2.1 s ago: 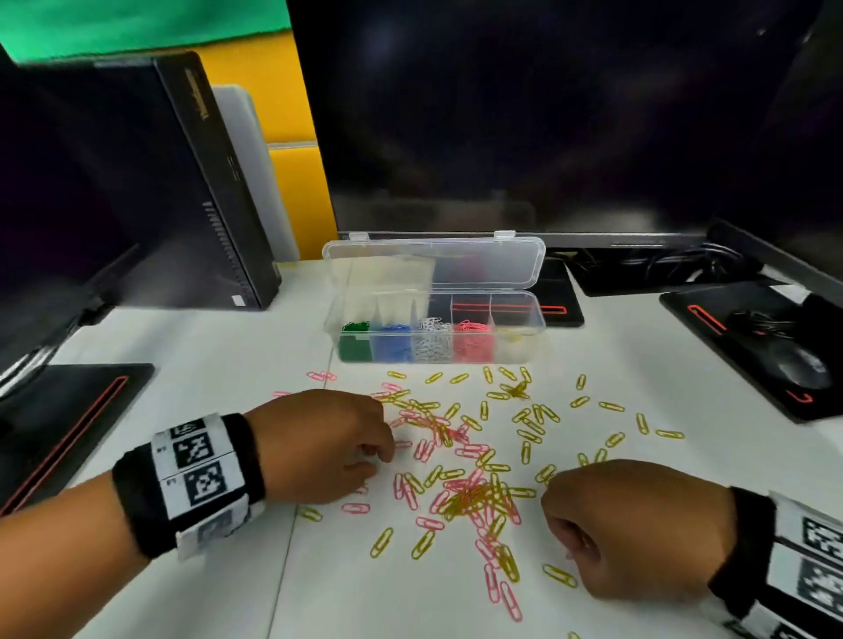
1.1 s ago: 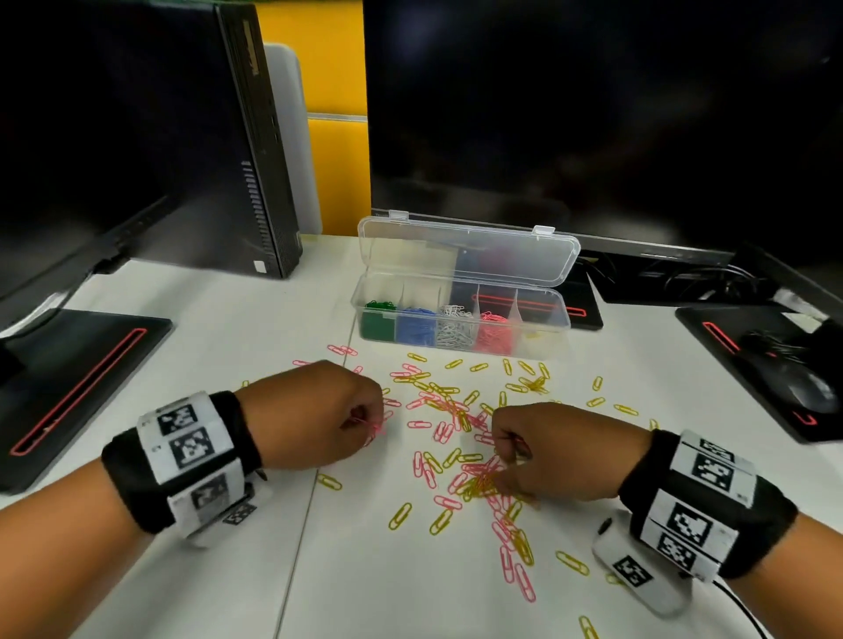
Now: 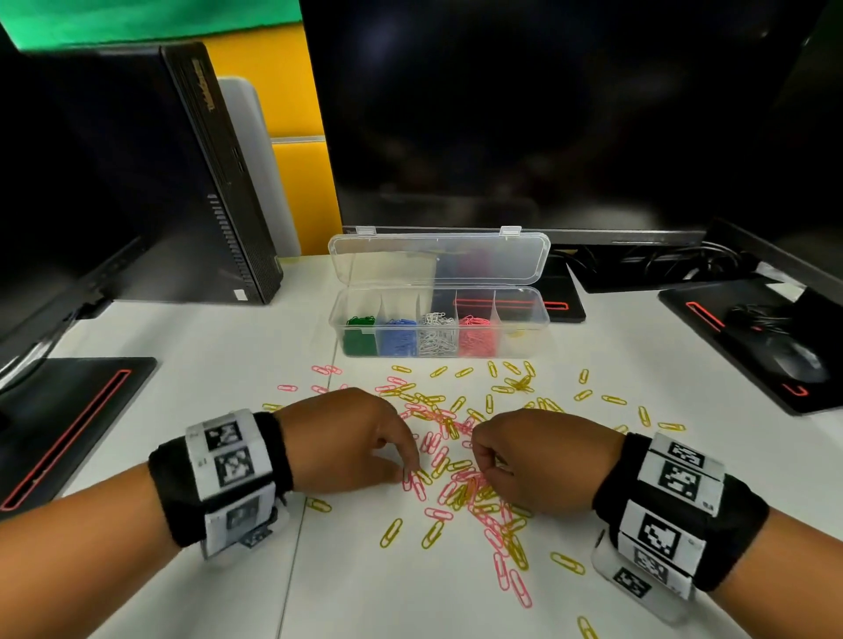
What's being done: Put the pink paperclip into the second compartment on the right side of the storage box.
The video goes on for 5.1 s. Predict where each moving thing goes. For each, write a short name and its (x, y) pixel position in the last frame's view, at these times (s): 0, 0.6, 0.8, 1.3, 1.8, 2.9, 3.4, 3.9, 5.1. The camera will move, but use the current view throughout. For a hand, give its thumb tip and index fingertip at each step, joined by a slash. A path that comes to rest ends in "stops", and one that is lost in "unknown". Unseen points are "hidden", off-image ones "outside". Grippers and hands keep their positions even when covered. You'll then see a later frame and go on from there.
pink paperclip: (325, 370) (325, 370) hidden hidden hidden (346, 358) hidden hidden hidden
left hand: (411, 472)/(428, 466) (414, 440)/(412, 451) (427, 353)/(414, 361) (468, 298)/(476, 304) (346, 347)/(363, 352) (296, 369)/(308, 369) (256, 353)/(272, 358) (283, 393)/(285, 397) (293, 406)/(279, 402)
right hand: (485, 459)/(490, 473) (480, 440)/(492, 450) (496, 349)/(504, 358) (498, 308)/(496, 319) (418, 370)/(403, 380) (346, 362)/(323, 358) (335, 388)/(342, 386) (332, 407)/(348, 396) (324, 400)/(340, 388)

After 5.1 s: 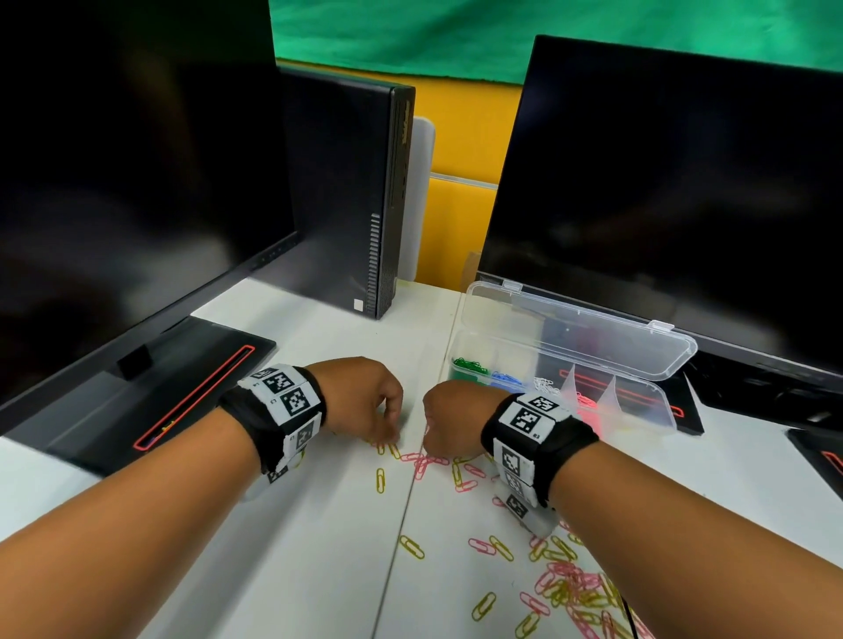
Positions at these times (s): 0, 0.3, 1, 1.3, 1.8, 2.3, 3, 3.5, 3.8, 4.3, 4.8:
left hand: (400, 434)/(387, 425) (391, 443)/(385, 437) (382, 358)/(377, 368) (460, 358)/(457, 364) (596, 366)/(595, 382) (590, 376)/(612, 368) (416, 450)/(414, 462) (425, 444)/(429, 457) (442, 489)/(445, 482) (413, 439)/(426, 444) (426, 455)/(468, 468)
right hand: (425, 435)/(441, 427) (443, 414)/(434, 422) (483, 405)/(497, 408) (595, 388)/(603, 398) (685, 422)/(647, 410) (662, 430)/(620, 404) (449, 447)/(437, 449) (468, 435)/(457, 439) (445, 454)/(445, 446) (451, 466)/(457, 459) (504, 413)/(486, 424)

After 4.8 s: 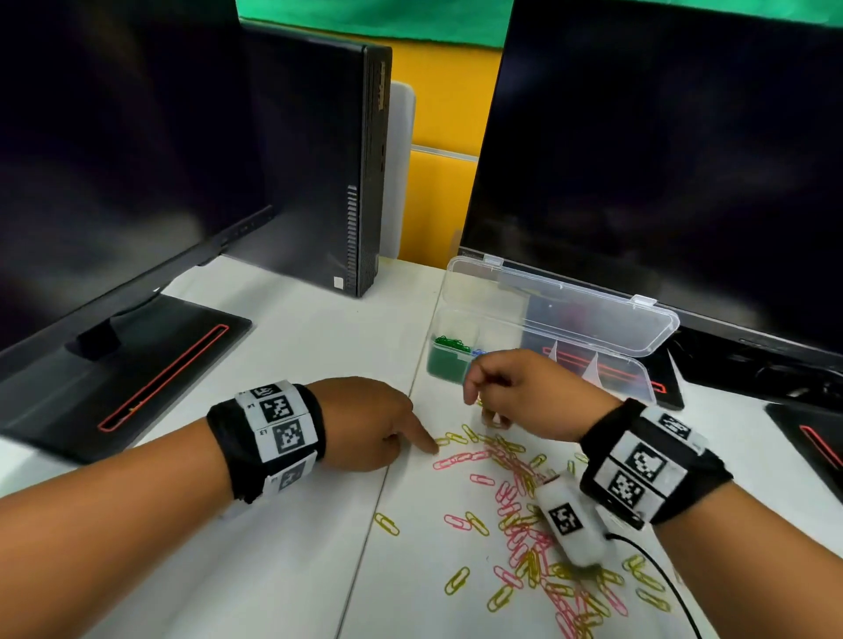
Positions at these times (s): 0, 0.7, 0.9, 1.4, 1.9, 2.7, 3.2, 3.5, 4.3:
pink paperclip: (444, 462) (418, 461) (420, 464) hidden hidden hidden hidden hidden hidden
left hand: (403, 434)/(446, 446) (421, 470)/(417, 450) (420, 462)/(416, 454) (426, 422)/(389, 432) (443, 481)/(439, 485) (475, 448)/(441, 456) (572, 341)/(570, 349) (616, 342)/(605, 337) (524, 415)/(528, 428)
right hand: (482, 390)/(464, 402) (467, 450)/(471, 457) (444, 458)/(453, 457) (543, 376)/(536, 371) (475, 471)/(465, 456) (574, 362)/(594, 371) (635, 358)/(627, 370) (626, 394)/(612, 398) (570, 466)/(544, 466)

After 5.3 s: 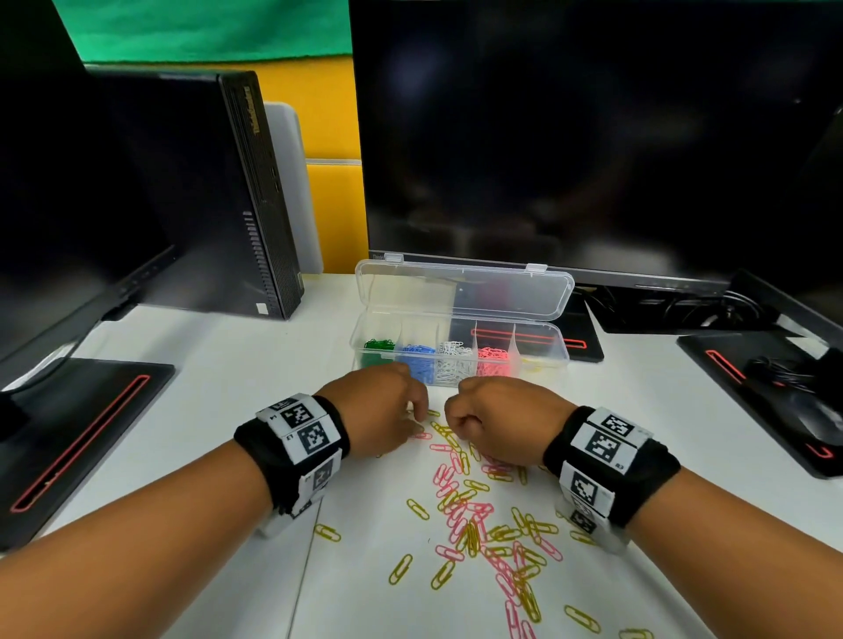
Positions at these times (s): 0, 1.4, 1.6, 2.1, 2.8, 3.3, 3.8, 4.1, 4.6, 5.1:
left hand: (424, 422)/(429, 416) (443, 461)/(463, 462) (442, 472)/(458, 469) (434, 464)/(434, 466) (436, 431)/(439, 426) (444, 456)/(467, 454) (438, 460)/(433, 460) (429, 445)/(411, 449) (489, 317)/(489, 332) (518, 316)/(534, 324)
right hand: (460, 418)/(456, 436) (479, 449)/(487, 443) (481, 442)/(487, 444) (504, 432)/(501, 438) (515, 426)/(500, 420) (486, 452)/(496, 454) (491, 327)/(479, 331) (507, 348)/(486, 357) (549, 431)/(543, 436) (559, 512)/(559, 520)

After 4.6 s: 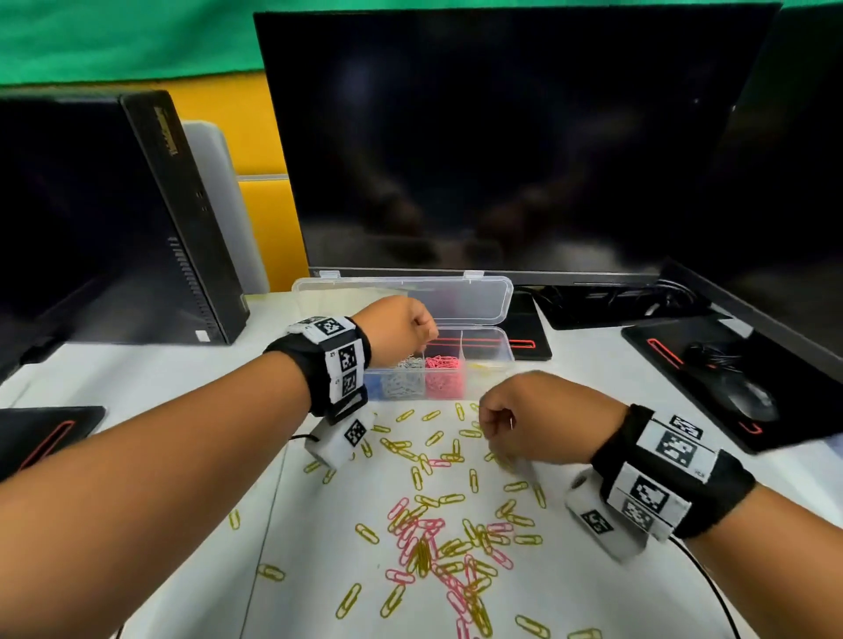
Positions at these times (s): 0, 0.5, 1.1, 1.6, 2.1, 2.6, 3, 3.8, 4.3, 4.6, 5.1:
pink paperclip: (501, 557) (501, 557) (501, 557) (501, 557) (501, 557) (498, 537) (496, 532) (490, 504) hidden hidden hidden
left hand: (431, 327)/(432, 342) (458, 323)/(476, 330) (457, 411)/(467, 420) (452, 458)/(444, 457) (388, 468)/(397, 479) (394, 480)/(393, 488) (402, 452)/(385, 470) (382, 474)/(387, 482) (394, 490)/(368, 496) (396, 460)/(363, 486) (399, 514)/(395, 507)
right hand: (494, 437)/(488, 443) (507, 518)/(508, 527) (511, 481)/(485, 483) (501, 525)/(504, 531) (502, 481)/(494, 494) (503, 524)/(497, 528) (498, 526)/(497, 523) (500, 485)/(500, 493) (467, 482)/(478, 489) (438, 486)/(426, 498) (443, 525)/(446, 526)

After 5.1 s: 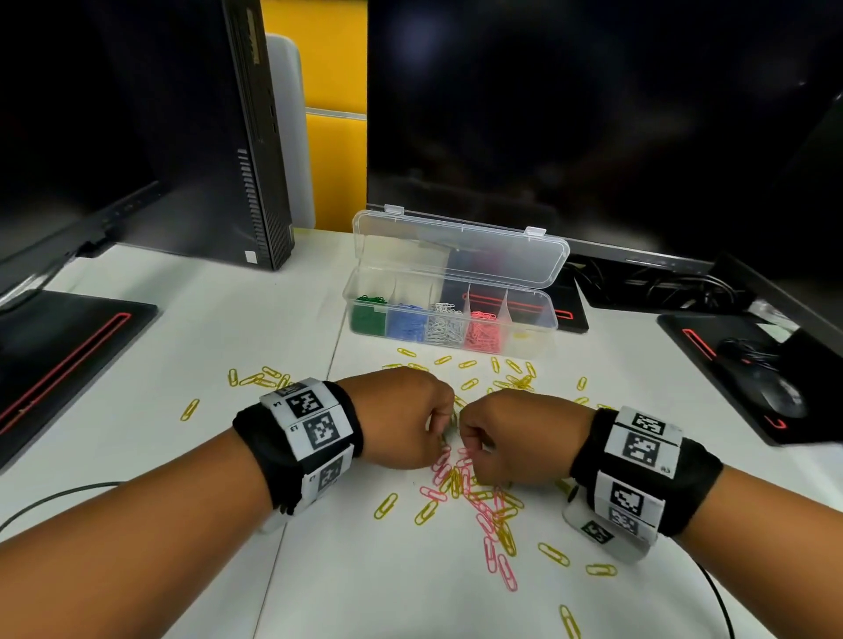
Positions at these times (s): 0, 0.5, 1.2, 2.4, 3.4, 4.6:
left hand: (439, 441)/(436, 433) (454, 468)/(448, 439) (439, 396)/(437, 395) (496, 318)/(511, 328) (442, 445)/(485, 466) (447, 460)/(451, 473)
right hand: (477, 458)/(482, 457) (513, 392)/(484, 388) (473, 450)/(479, 451) (520, 445)/(499, 459) (484, 445)/(492, 444) (541, 476)/(502, 452)

